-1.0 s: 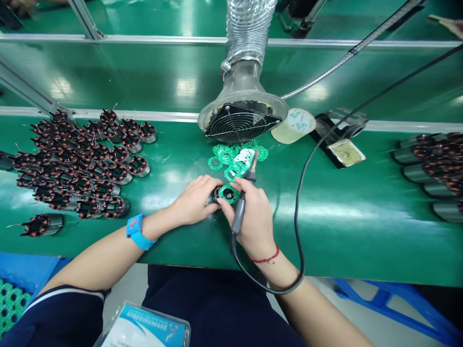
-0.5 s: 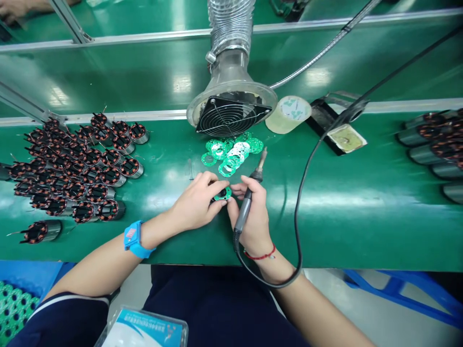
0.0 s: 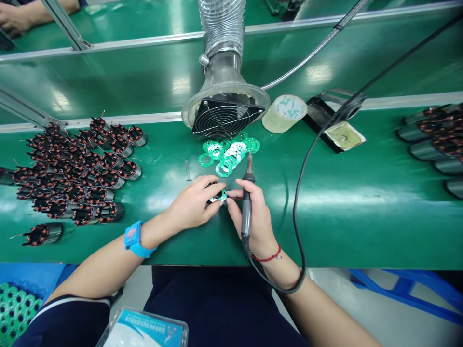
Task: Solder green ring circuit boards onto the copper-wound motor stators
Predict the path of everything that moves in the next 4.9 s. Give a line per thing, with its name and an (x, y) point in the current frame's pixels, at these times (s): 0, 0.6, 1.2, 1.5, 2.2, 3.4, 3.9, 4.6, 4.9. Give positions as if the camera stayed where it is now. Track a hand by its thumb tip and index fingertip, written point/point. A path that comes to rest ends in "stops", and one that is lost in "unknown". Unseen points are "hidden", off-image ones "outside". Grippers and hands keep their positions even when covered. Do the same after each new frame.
soldering iron: (247, 204) (228, 202) (231, 209) (262, 204) (252, 202) (234, 209) (263, 208) (237, 196) (238, 197)
copper-wound motor stator: (217, 197) (210, 193) (209, 194) (212, 193) (213, 194) (206, 194) (208, 195) (214, 191) (213, 190)
green ring circuit board: (218, 195) (214, 190) (212, 189) (215, 189) (214, 189) (208, 190) (211, 191) (217, 185) (218, 186)
left hand: (220, 199)/(228, 187) (200, 200)/(203, 195) (206, 185)/(203, 188) (203, 185)/(200, 187) (201, 186)/(200, 189) (201, 186)/(201, 189) (200, 187)/(199, 188) (211, 191)/(203, 188) (200, 189)/(202, 194)
right hand: (228, 200)/(234, 182) (214, 199)/(210, 178) (217, 198)/(208, 183) (239, 198)/(237, 182) (231, 195)/(230, 174) (217, 200)/(209, 183) (244, 202)/(235, 194) (217, 195)/(221, 168) (217, 197)/(222, 170)

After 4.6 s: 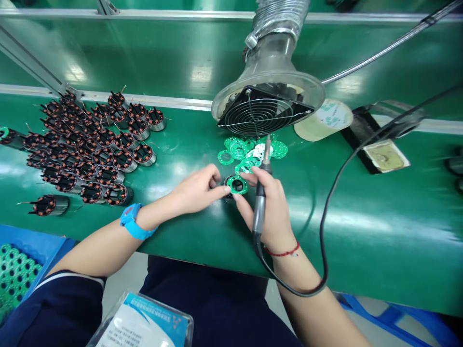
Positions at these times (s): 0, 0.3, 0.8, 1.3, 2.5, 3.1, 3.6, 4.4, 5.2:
soldering iron: (260, 200) (260, 202) (249, 214) (298, 216) (262, 204) (261, 211) (264, 202) (327, 185) (374, 163)
copper-wound motor stator: (231, 191) (230, 189) (230, 192) (232, 191) (233, 191) (236, 191) (236, 186) (242, 189) (182, 73)
green ring circuit board: (237, 185) (238, 186) (233, 189) (236, 188) (237, 188) (239, 188) (246, 185) (245, 186) (183, 65)
left hand: (228, 190)/(220, 185) (216, 185)/(218, 191) (226, 185)/(226, 187) (223, 179)/(220, 184) (220, 180)/(221, 181) (234, 200)/(237, 178) (231, 196)/(236, 174) (234, 201)/(241, 177) (187, 75)/(179, 68)
right hand: (235, 195)/(247, 167) (234, 197)/(248, 170) (232, 202)/(230, 181) (272, 204)/(272, 185) (239, 194)/(252, 168) (243, 196)/(248, 176) (236, 193)/(252, 170) (296, 166)/(312, 141) (362, 142)/(365, 122)

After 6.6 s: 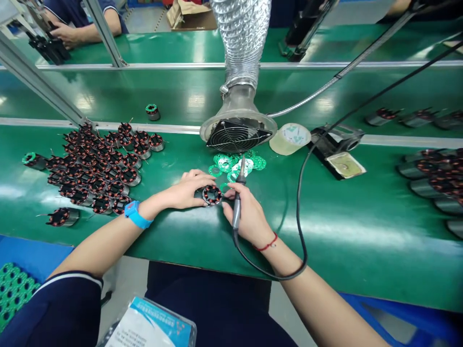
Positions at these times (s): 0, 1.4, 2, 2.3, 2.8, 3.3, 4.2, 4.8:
soldering iron: (237, 204) (279, 220) (283, 220) (282, 219) (278, 227) (267, 220) (233, 207) (251, 203)
copper-wound motor stator: (209, 195) (214, 191) (217, 191) (217, 190) (216, 190) (216, 191) (213, 197) (218, 199)
green ring circuit board: (226, 188) (226, 188) (226, 188) (226, 188) (226, 188) (226, 188) (231, 194) (234, 198)
left hand: (206, 205)/(217, 187) (215, 201)/(221, 184) (219, 200)/(225, 183) (219, 199)/(225, 183) (218, 198)/(226, 183) (217, 198)/(223, 181) (208, 202)/(212, 193) (202, 199)/(200, 208)
right hand: (222, 204)/(224, 185) (254, 209)/(252, 203) (256, 207)/(253, 202) (256, 207)/(253, 202) (255, 212)/(254, 205) (250, 206)/(247, 191) (211, 203)/(220, 181) (225, 203)/(234, 180)

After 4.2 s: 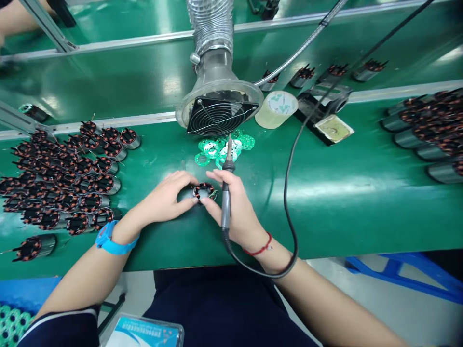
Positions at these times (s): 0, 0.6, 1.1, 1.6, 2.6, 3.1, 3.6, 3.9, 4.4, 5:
soldering iron: (226, 200) (244, 191) (235, 192) (212, 193) (227, 195) (228, 193) (223, 197) (221, 198) (233, 213) (274, 209)
green ring circuit board: (223, 182) (224, 187) (219, 184) (204, 182) (203, 188) (203, 184) (208, 188) (208, 190) (208, 191) (209, 193)
left hand: (198, 198)/(201, 188) (192, 197)/(191, 207) (199, 195)/(191, 207) (201, 193)/(203, 181) (206, 193)/(213, 181) (200, 197)/(201, 172) (192, 187)/(191, 194) (199, 187)/(199, 190) (204, 187)/(201, 189) (198, 187)/(197, 191)
right hand: (202, 199)/(207, 173) (216, 196)/(222, 169) (215, 192)/(214, 165) (202, 189)/(194, 169) (215, 191)/(215, 172) (212, 194)/(211, 171) (205, 195)/(206, 173) (201, 197)/(203, 173) (213, 198)/(204, 185) (242, 201)/(238, 195)

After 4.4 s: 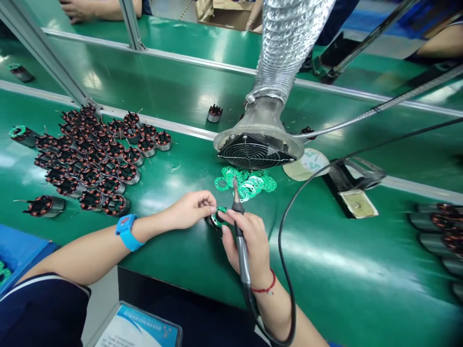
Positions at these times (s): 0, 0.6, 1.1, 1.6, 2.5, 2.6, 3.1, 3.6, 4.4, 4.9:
soldering iron: (242, 248) (286, 262) (276, 261) (281, 263) (273, 249) (293, 249) (280, 219) (267, 219) stops
bunch of copper-wound stators: hidden (198, 104) (198, 104) (198, 104) (198, 104) (198, 104) (187, 102) (222, 111) (236, 111) (231, 113)
left hand: (217, 209)/(213, 210) (211, 206)/(210, 210) (210, 206)/(209, 209) (210, 207)/(208, 211) (193, 143)/(192, 135) (187, 112)/(184, 102) (184, 95)/(178, 89) (206, 115)/(221, 92) (235, 120)/(242, 107) (228, 116)/(235, 92)
right hand: (224, 224)/(223, 210) (254, 240)/(253, 233) (247, 236)/(244, 233) (252, 237)/(250, 231) (247, 222)/(261, 205) (268, 220)/(287, 207) (268, 203)/(279, 189) (260, 202)/(266, 187) (255, 201)/(260, 188) (255, 204)/(262, 189)

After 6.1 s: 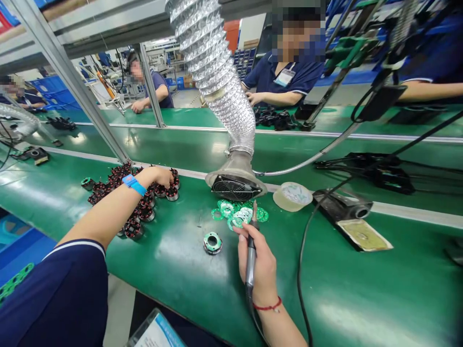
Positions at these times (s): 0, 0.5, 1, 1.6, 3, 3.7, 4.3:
soldering iron: (251, 255) (226, 253) (224, 255) (221, 261) (223, 253) (222, 256) (234, 256)
left hand: (167, 188)/(173, 186) (212, 252)/(200, 249) (204, 232)/(206, 235) (208, 233)/(207, 234) (205, 229)/(207, 233) (209, 234)/(207, 235) (208, 228)/(205, 231)
right hand: (240, 237)/(238, 225) (216, 249)/(211, 228) (213, 246)/(214, 226) (214, 245)/(208, 230) (214, 246)/(211, 223) (210, 246)/(211, 222) (221, 244)/(222, 225)

